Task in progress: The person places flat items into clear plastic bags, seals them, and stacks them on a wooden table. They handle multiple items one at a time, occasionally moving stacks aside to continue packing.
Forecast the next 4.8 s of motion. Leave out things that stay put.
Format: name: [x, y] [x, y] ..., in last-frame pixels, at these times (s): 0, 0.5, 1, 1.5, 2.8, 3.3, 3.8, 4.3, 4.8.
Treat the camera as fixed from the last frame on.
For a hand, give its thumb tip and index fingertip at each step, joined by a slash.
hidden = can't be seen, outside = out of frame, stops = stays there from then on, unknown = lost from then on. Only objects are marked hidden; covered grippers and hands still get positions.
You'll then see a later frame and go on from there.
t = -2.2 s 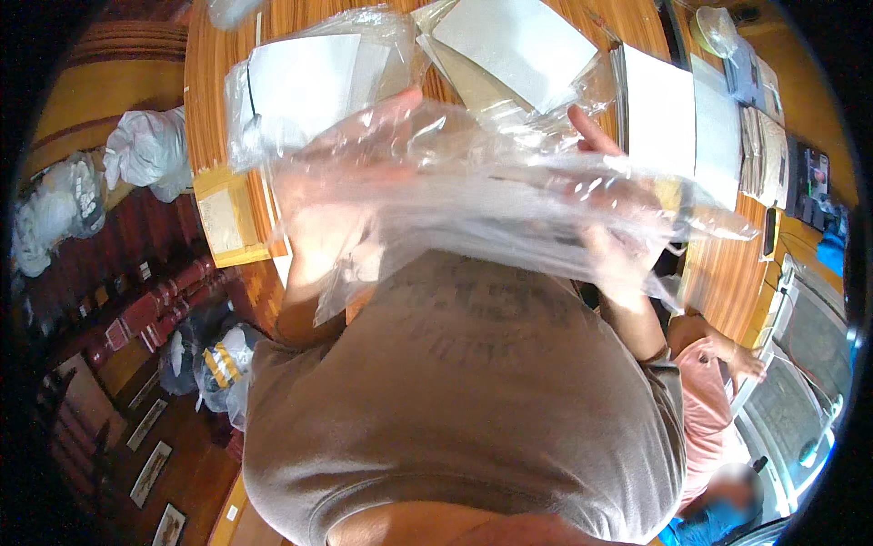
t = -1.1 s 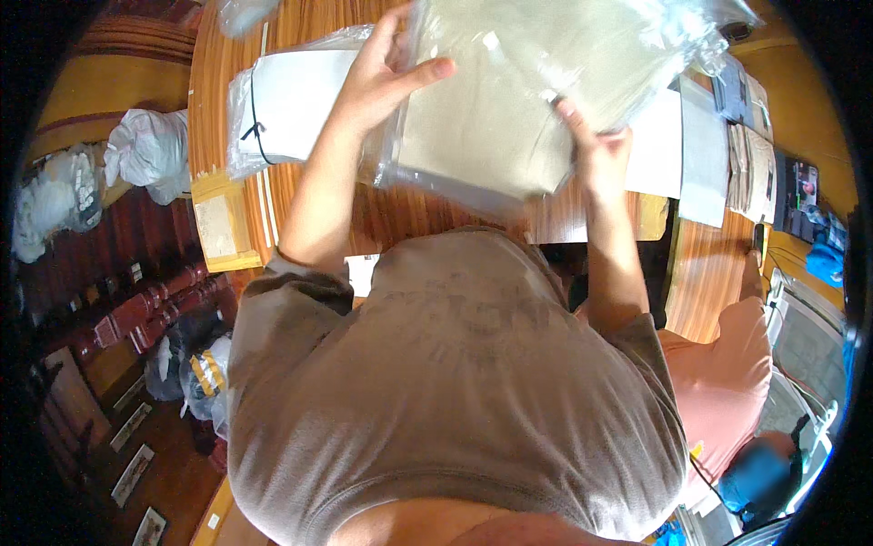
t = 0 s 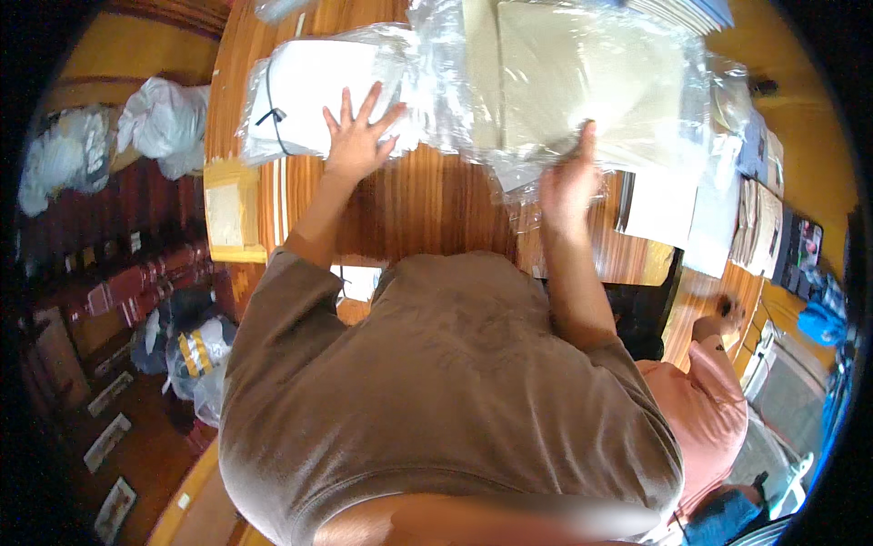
bunch of bagged beige sheets: [573, 89] [535, 130] [509, 138] [509, 158] [522, 171] stops
clear plastic bag: hidden hidden hidden [504, 153] [520, 156] [506, 180] [524, 171] [507, 174] [431, 128]
left hand: [396, 138]/[402, 107] [457, 170]/[421, 139] [450, 92]/[430, 72] [437, 127]/[422, 109] [488, 101]/[484, 95] [450, 158]/[449, 156] [477, 150]/[479, 146] [455, 163]/[457, 156] [385, 78]/[393, 62]
right hand: [589, 126]/[580, 119] [539, 165]/[529, 157] [519, 206]/[520, 199] [522, 108]/[534, 99] [527, 98]/[544, 78] [534, 93]/[555, 83] [546, 112]/[544, 96] [540, 113]/[532, 103] [578, 146]/[578, 139]

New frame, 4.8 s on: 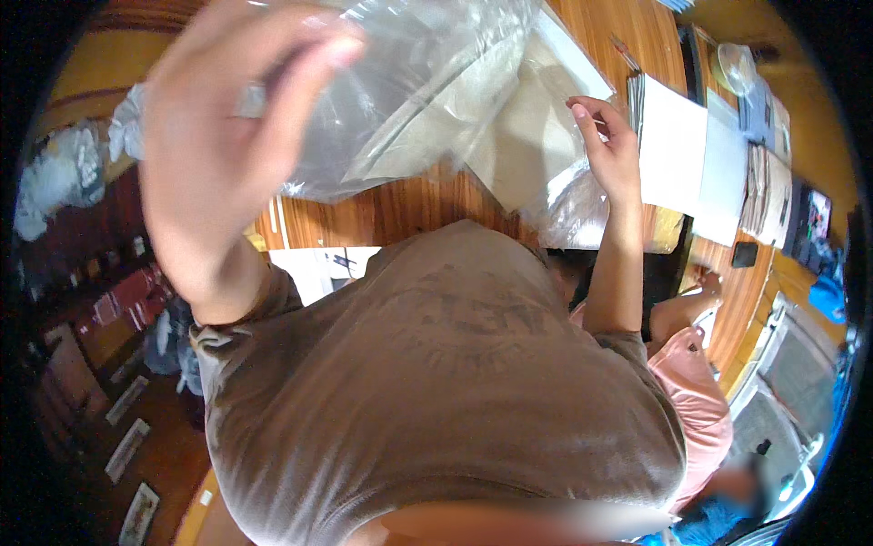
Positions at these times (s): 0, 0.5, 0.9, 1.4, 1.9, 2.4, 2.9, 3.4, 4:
clear plastic bag: [402, 96] [405, 100] [372, 147] [300, 173] [301, 193] [291, 184] stops
beige and white sheets: hidden hidden hidden hidden [364, 77] [380, 78] [485, 163] [454, 171] [438, 204]
right hand: [576, 108]/[576, 101] [571, 135]/[586, 66] [479, 91]/outside [294, 108]/[298, 104] [372, 96]/[401, 62] [436, 66]/[451, 49] [499, 140]/[532, 110] [472, 155]/[495, 143] [453, 219]/[465, 200]

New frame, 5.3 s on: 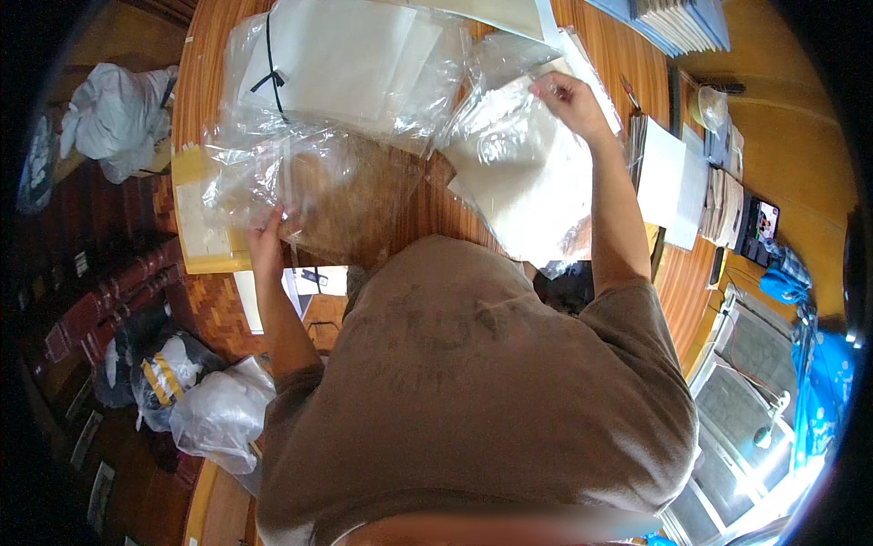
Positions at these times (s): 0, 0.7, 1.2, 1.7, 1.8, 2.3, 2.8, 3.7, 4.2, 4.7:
clear plastic bag: [518, 164] [582, 75] [644, 74] [628, 99] [605, 98] [528, 126] [533, 156] [541, 159] [545, 170] [572, 274]
left hand: [279, 205]/[280, 200] [281, 201]/[285, 197] [281, 201]/[286, 198] [255, 204]/[259, 218] [252, 206]/[256, 217] [254, 207]/[256, 212] [250, 211]/[251, 212] [267, 194]/[272, 188] [270, 195]/[272, 193] [274, 198]/[269, 190]
right hand: [540, 90]/[538, 86] [674, 47]/[671, 38] [738, 65]/[737, 58] [756, 100]/[746, 93] [739, 93]/[729, 86] [602, 98]/[631, 89] [480, 249]/[493, 209] [557, 247]/[550, 235] unknown

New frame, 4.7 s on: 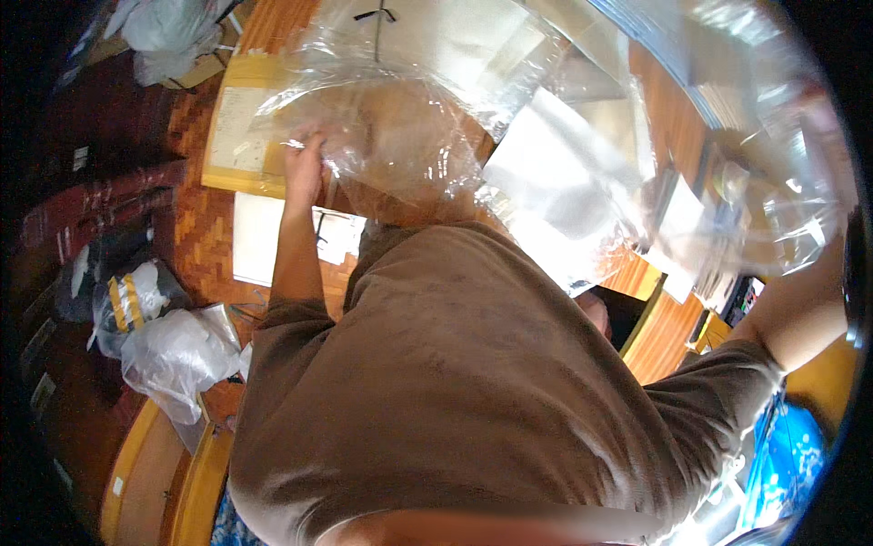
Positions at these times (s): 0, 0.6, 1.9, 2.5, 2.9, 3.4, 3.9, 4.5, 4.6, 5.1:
clear plastic bag: [375, 143] [366, 172] [348, 128] [354, 149] [347, 146] [352, 151] [342, 136] [352, 136] [355, 135] [358, 128]
clear plastic bag: [743, 171] [371, 157] hidden hidden hidden hidden hidden hidden hidden hidden
white paper sheet: [552, 171] [552, 171] [552, 171] [535, 159] [625, 68] [605, 52] stops
clear plastic bag: hidden hidden hidden hidden [541, 196] [542, 200] [590, 172] [564, 198] [545, 193] [513, 184]
left hand: [313, 140]/[308, 133] [271, 148]/[305, 131] [260, 149]/[295, 137] [305, 150]/[298, 144] [310, 146]/[290, 138] [311, 146]/[292, 136] [312, 145]/[300, 132] [315, 143]/[305, 134] stops
right hand: [634, 58]/[630, 55] [298, 107]/[294, 94] [361, 194]/[345, 171] [548, 148]/[558, 139] [654, 29]/[665, 28] [516, 140]/[526, 132] [691, 140]/[688, 131] [576, 168]/[604, 152] [521, 226]/[536, 189] [503, 242]/[501, 209]

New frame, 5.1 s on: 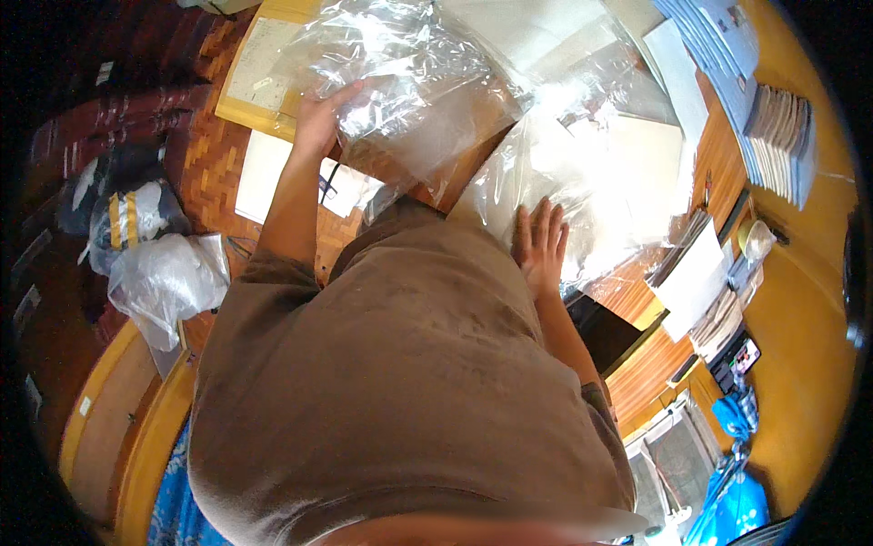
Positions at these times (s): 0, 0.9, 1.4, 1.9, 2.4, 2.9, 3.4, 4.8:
clear plastic bag: [402, 82] [389, 17] [415, 79] [440, 64] [410, 77] [413, 106] [417, 100] [372, 71]
clear plastic bag: [546, 184] [747, 232] [734, 217] [691, 173] [264, 38] [420, 144] [404, 157] hidden
white paper sheet: hidden [528, 168] [528, 168] [528, 168] [528, 168] [528, 168] [528, 168] [546, 164]
left hand: [358, 86]/[350, 75] [337, 19]/outside [378, 49]/[341, 18] [420, 123]/[389, 42] [408, 104]/[382, 44] [418, 109]/[392, 44] [388, 71]/[381, 40] [327, 82]/[314, 67]
right hand: [519, 241]/[527, 207] [779, 269]/[779, 257] unknown

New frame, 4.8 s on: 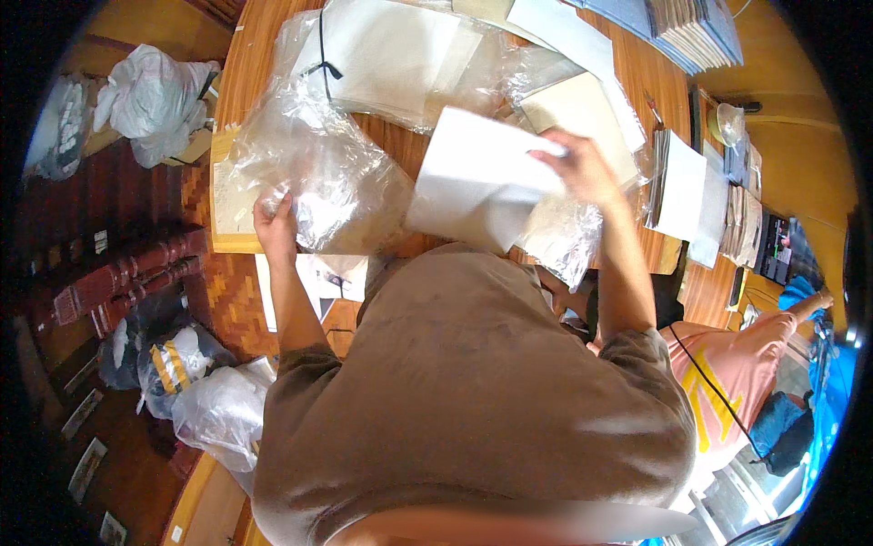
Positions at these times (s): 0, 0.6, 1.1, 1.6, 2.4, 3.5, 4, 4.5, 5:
clear plastic bag: [321, 171] [327, 181] [318, 173] [322, 158] [353, 214] [341, 192] [336, 178] [351, 176] [356, 165]
white paper sheet: [480, 177] [565, 29] [565, 29] [565, 29] [565, 29] [565, 29] hidden hidden hidden
clear plastic bag: [562, 232] [562, 232] [522, 148] [626, 227] [315, 197] hidden hidden hidden hidden
beige paper sheets: hidden [496, 176] [496, 176] [496, 176] [496, 176] [589, 149] [540, 32] [547, 32] [547, 32]
left hand: [290, 195]/[274, 187] [292, 203]/[264, 195] [281, 198]/[280, 192] [310, 192]/[303, 169] [311, 193]/[312, 180] [317, 193]/[303, 196] [310, 191]/[296, 184] [326, 180]/[319, 165] [335, 167]/[322, 146]
right hand: [542, 149]/[544, 136] [561, 85]/[579, 83] [578, 188]/[591, 186] [737, 131]/[749, 105] [304, 157]/[270, 134] [622, 132]/[627, 131] [574, 31]/[592, 15] [603, 190]/[621, 198] [598, 183]/[618, 184]

